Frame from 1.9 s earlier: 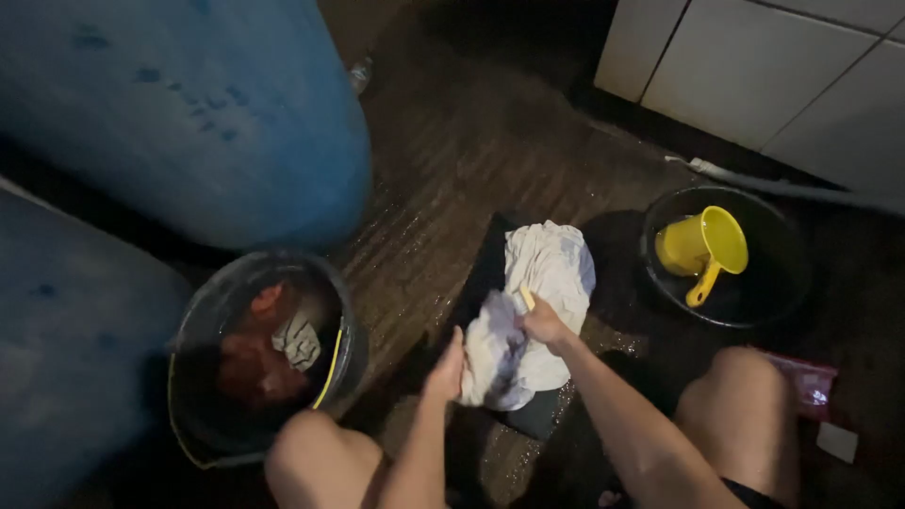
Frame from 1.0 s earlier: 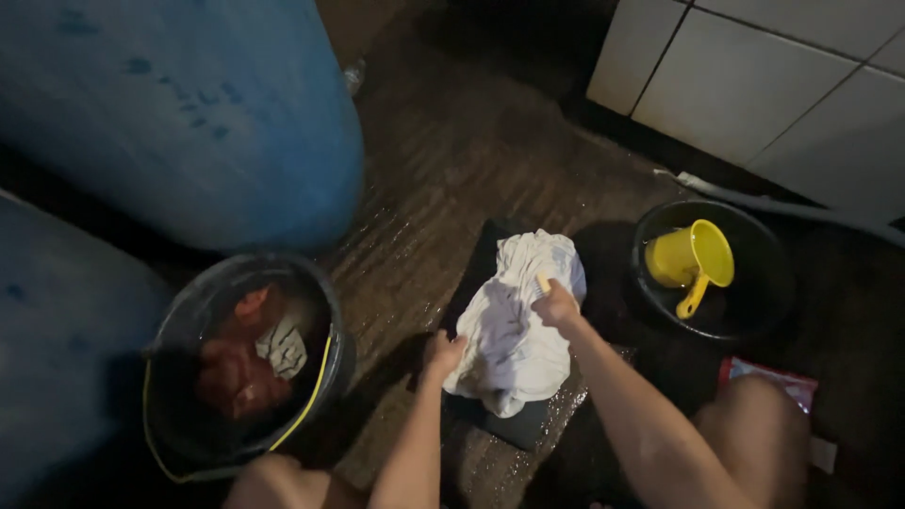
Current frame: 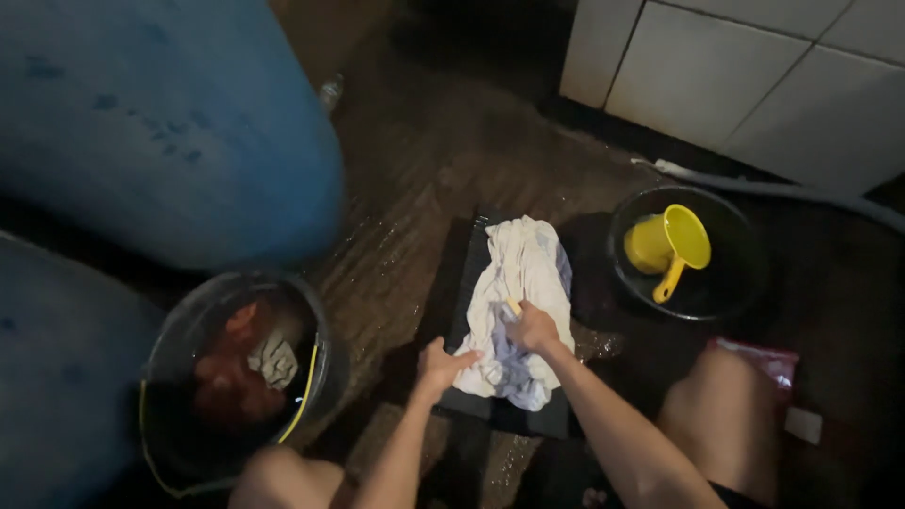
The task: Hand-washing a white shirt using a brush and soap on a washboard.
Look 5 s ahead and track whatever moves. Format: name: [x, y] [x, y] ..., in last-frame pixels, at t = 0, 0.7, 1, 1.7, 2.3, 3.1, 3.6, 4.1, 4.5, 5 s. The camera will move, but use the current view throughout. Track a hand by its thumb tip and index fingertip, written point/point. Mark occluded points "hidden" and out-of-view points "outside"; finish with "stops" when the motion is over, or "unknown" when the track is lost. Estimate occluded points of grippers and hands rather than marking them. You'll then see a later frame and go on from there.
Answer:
white shirt: [518, 311] [536, 310] [528, 315] stops
yellow scrub brush: [512, 308] [511, 318] [490, 332] [484, 329] [482, 328] [480, 327] [480, 326] [487, 326] [493, 328] [513, 328]
yellow water dipper: [667, 243] [667, 243] [667, 243] [678, 244] [676, 234] [577, 272] [567, 267] [672, 258] [631, 258] [631, 258]
left hand: [479, 357]/[438, 341] [481, 344]/[489, 313] [475, 327]/[475, 330] [491, 327]/[480, 332] [487, 325]/[478, 333] [486, 325]/[478, 337] [486, 322]/[480, 334] [494, 321]/[486, 333] [499, 325]/[492, 335] [497, 356]/[479, 342]
right hand: [505, 327]/[516, 310] [520, 298]/[512, 299] [503, 317]/[505, 314] [677, 263]/[671, 265] [685, 291]/[681, 302] [616, 329]/[629, 330] [615, 321]/[628, 321] [690, 281]/[680, 294] [682, 296]/[698, 301] [507, 328]/[507, 329]

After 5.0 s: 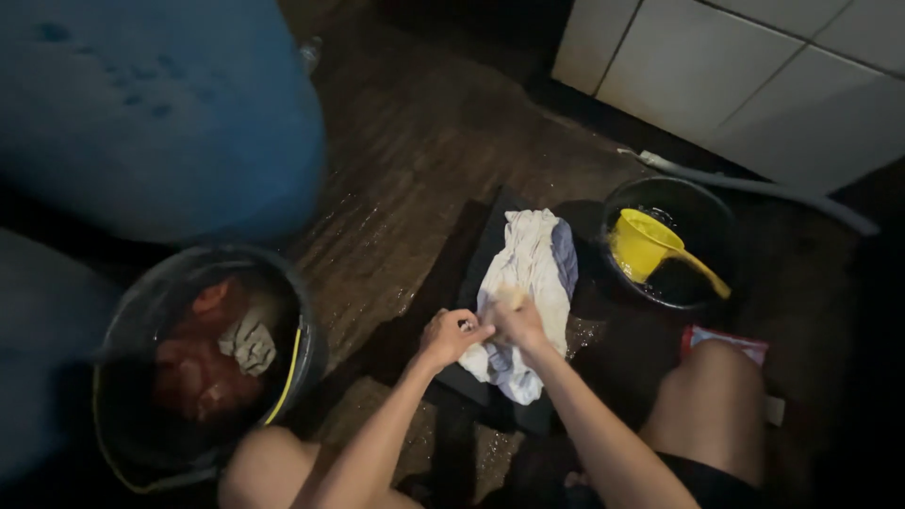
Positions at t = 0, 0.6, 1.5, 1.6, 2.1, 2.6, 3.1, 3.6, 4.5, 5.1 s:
white shirt: [526, 290] [510, 306] [513, 313] [507, 327] [509, 326] [512, 328] [509, 328] [514, 329] [505, 329] [516, 328]
yellow scrub brush: [503, 303] [443, 333] [462, 331] [487, 285] [503, 281] [491, 275] [510, 286] [486, 268] [513, 278] [503, 306]
black washboard: [509, 311] [490, 330] [490, 332] [491, 330] [493, 332] [495, 334] [494, 327] [496, 332] stops
left hand: [488, 330]/[468, 317] [450, 353]/[430, 304] [453, 358]/[434, 304] [451, 360]/[435, 305] [454, 357]/[439, 303] [456, 356]/[441, 299] [458, 353]/[457, 318] [460, 330]/[459, 316] [450, 338]/[452, 311] [466, 337]/[435, 309]
right hand: [498, 303]/[496, 303] [458, 351]/[447, 319] [472, 348]/[460, 313] [480, 296]/[483, 276] [509, 303]/[492, 282] [492, 298]/[480, 271] [512, 300]/[509, 268] [481, 281]/[493, 267] [507, 282]/[523, 269] [501, 311]/[505, 296]

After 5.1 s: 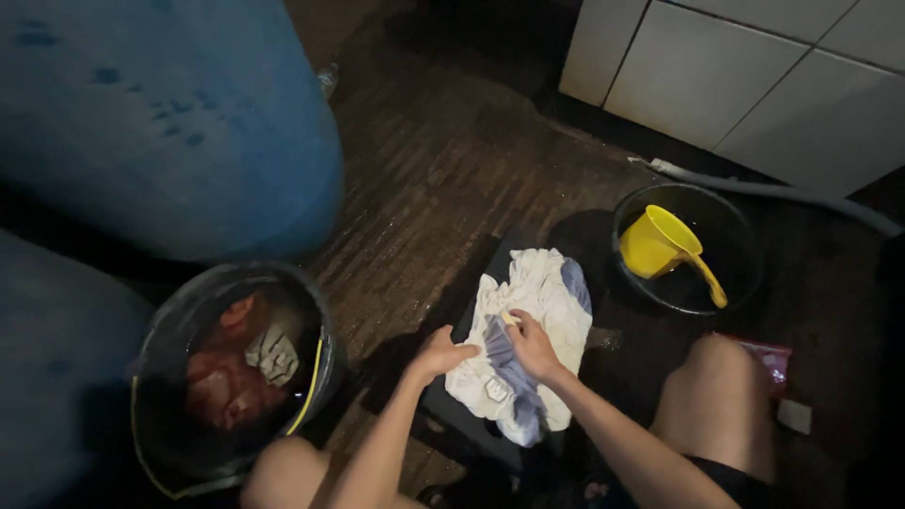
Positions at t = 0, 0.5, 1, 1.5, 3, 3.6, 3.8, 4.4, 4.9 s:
white shirt: [523, 339] [526, 337] [523, 340] [523, 341] [543, 307] [553, 286] stops
yellow scrub brush: [512, 320] [482, 325] [456, 318] [475, 305] [524, 276] [517, 258] [528, 259] [561, 230] [536, 230]
black washboard: [509, 346] [509, 345] [506, 351] [506, 351] [537, 318] [537, 300] [536, 301] [553, 290] [545, 289]
left hand: [477, 350]/[447, 325] [476, 343]/[454, 314] [470, 340]/[454, 317] [470, 337]/[455, 316] [487, 310]/[488, 299] [495, 281]/[496, 284] [502, 269]/[483, 267] [516, 263]/[517, 260] [501, 265]/[492, 265]
right hand: [510, 324]/[514, 310] [486, 335]/[492, 304] [470, 325]/[460, 312] [484, 324]/[474, 302] [528, 291]/[518, 266] [525, 271]/[514, 249] [533, 271]/[526, 247] [560, 241]/[557, 221] [544, 243]/[540, 224]

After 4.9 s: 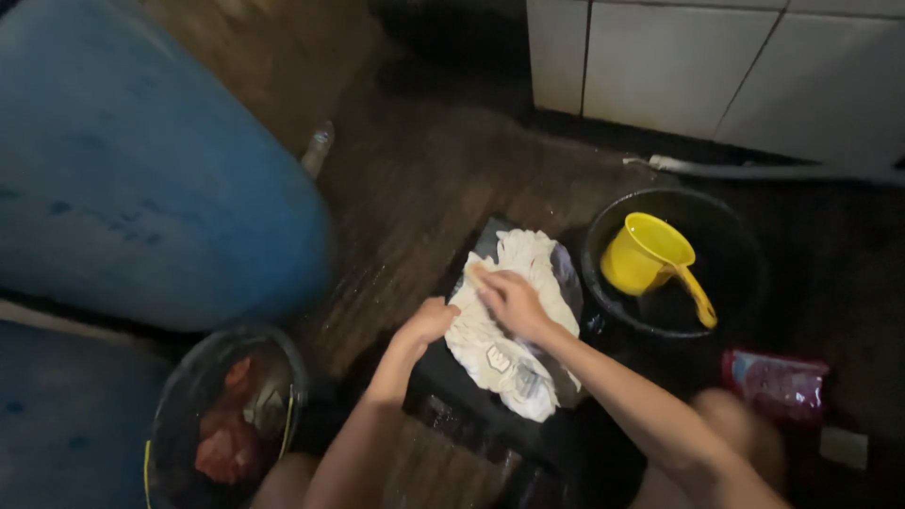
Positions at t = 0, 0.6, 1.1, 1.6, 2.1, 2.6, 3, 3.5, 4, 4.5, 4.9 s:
white shirt: [512, 322] [522, 319] [512, 330] [513, 353] [515, 332] [511, 304] [521, 296] [539, 302] [547, 308] stops
yellow scrub brush: [478, 276] [471, 296] [469, 313] [476, 311] [478, 290] [464, 297] [459, 298] [481, 308] [454, 321] [454, 313] [453, 322]
black washboard: [498, 334] [507, 336] [499, 348] [498, 369] [505, 348] [504, 326] [511, 326] [530, 324] stops
left hand: [455, 311]/[452, 309] [464, 313]/[465, 314] [457, 320]/[443, 324] [451, 346]/[451, 347] [458, 337]/[460, 336] [452, 327]/[456, 324] [446, 330]/[456, 326] [465, 331]/[477, 324] stops
right hand: [487, 289]/[482, 270] [477, 320]/[463, 297] [480, 324]/[464, 304] [479, 325]/[473, 306] [486, 306]/[477, 289] [473, 313]/[462, 295] [475, 323]/[452, 302] [499, 336]/[478, 310] [474, 342]/[447, 328] [465, 341]/[443, 317] [466, 347]/[442, 328]

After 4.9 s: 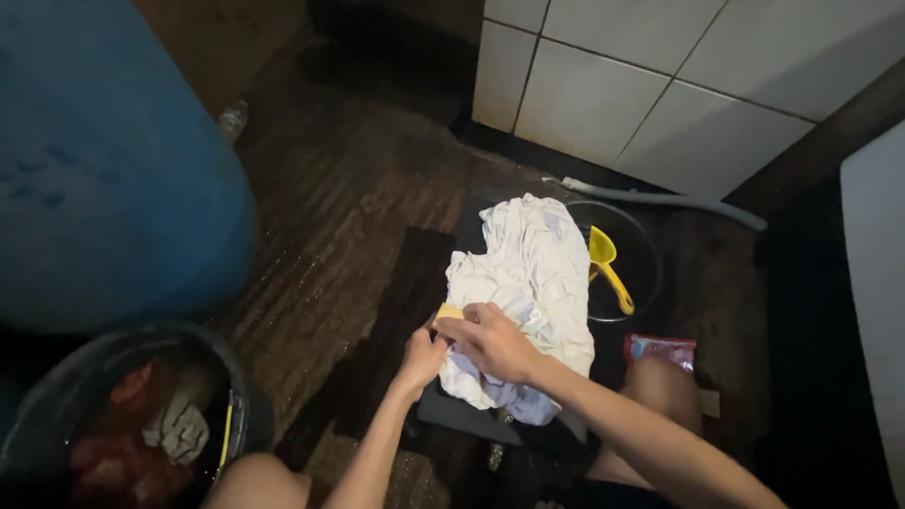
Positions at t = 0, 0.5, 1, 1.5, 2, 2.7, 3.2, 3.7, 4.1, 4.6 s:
white shirt: [520, 304] [522, 312] [522, 312] [526, 320] [526, 307] [535, 299] [537, 280] [542, 276] [536, 263] [547, 274]
yellow scrub brush: [450, 314] [458, 316] [458, 283] [477, 288] [480, 269] [469, 292] [481, 286] [494, 267] [523, 262] [614, 239]
black washboard: [512, 322] [511, 326] [514, 327] [517, 334] [523, 324] [526, 320] [532, 298] [536, 295] [523, 283] [537, 291]
left hand: [447, 333]/[446, 323] [447, 333]/[442, 321] [454, 340]/[450, 325] [457, 340]/[458, 328] [456, 329]/[460, 320] [460, 314]/[467, 310] [464, 303]/[466, 292] [474, 297]/[479, 293] [465, 285]/[461, 285] [480, 285]/[475, 296]
right hand: [461, 339]/[440, 319] [468, 339]/[449, 319] [458, 300]/[469, 311] [486, 311]/[464, 295] [493, 291]/[471, 275] [483, 318]/[461, 301] [498, 313]/[472, 295] [509, 294]/[487, 272] [530, 290]/[513, 266] [620, 246]/[611, 253]

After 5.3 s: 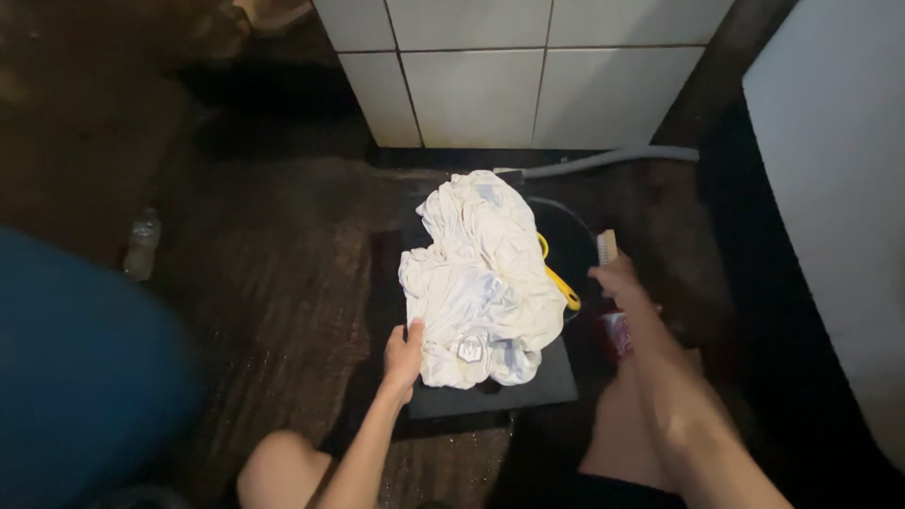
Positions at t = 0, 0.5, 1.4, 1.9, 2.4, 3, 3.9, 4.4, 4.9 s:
white shirt: [478, 280] [460, 303] [442, 304] [455, 297] [464, 300] [468, 301] [465, 298] stops
yellow scrub brush: [607, 247] [588, 272] [471, 283] [393, 311] [390, 317] [401, 336] [383, 330] [389, 305] [381, 330]
black washboard: [478, 300] [463, 325] [445, 324] [454, 318] [462, 317] [464, 319] [461, 320] stops
black basin: [557, 257] [539, 274] [512, 295] [512, 295] [512, 295] hidden hidden hidden hidden
left hand: [417, 321]/[412, 327] [394, 342]/[398, 348] [389, 350]/[378, 350] [399, 351]/[396, 351] [404, 346]/[402, 349] [407, 349]/[401, 349] [405, 345]/[405, 347] [418, 354]/[396, 337] [416, 353]/[389, 326]
right hand: [587, 272]/[603, 249] [574, 294]/[581, 265] [469, 300]/[481, 271] [411, 332]/[383, 317] [417, 341]/[383, 327] [427, 356]/[396, 343] [407, 349]/[376, 339] [419, 331]/[380, 314] [411, 351]/[371, 338]

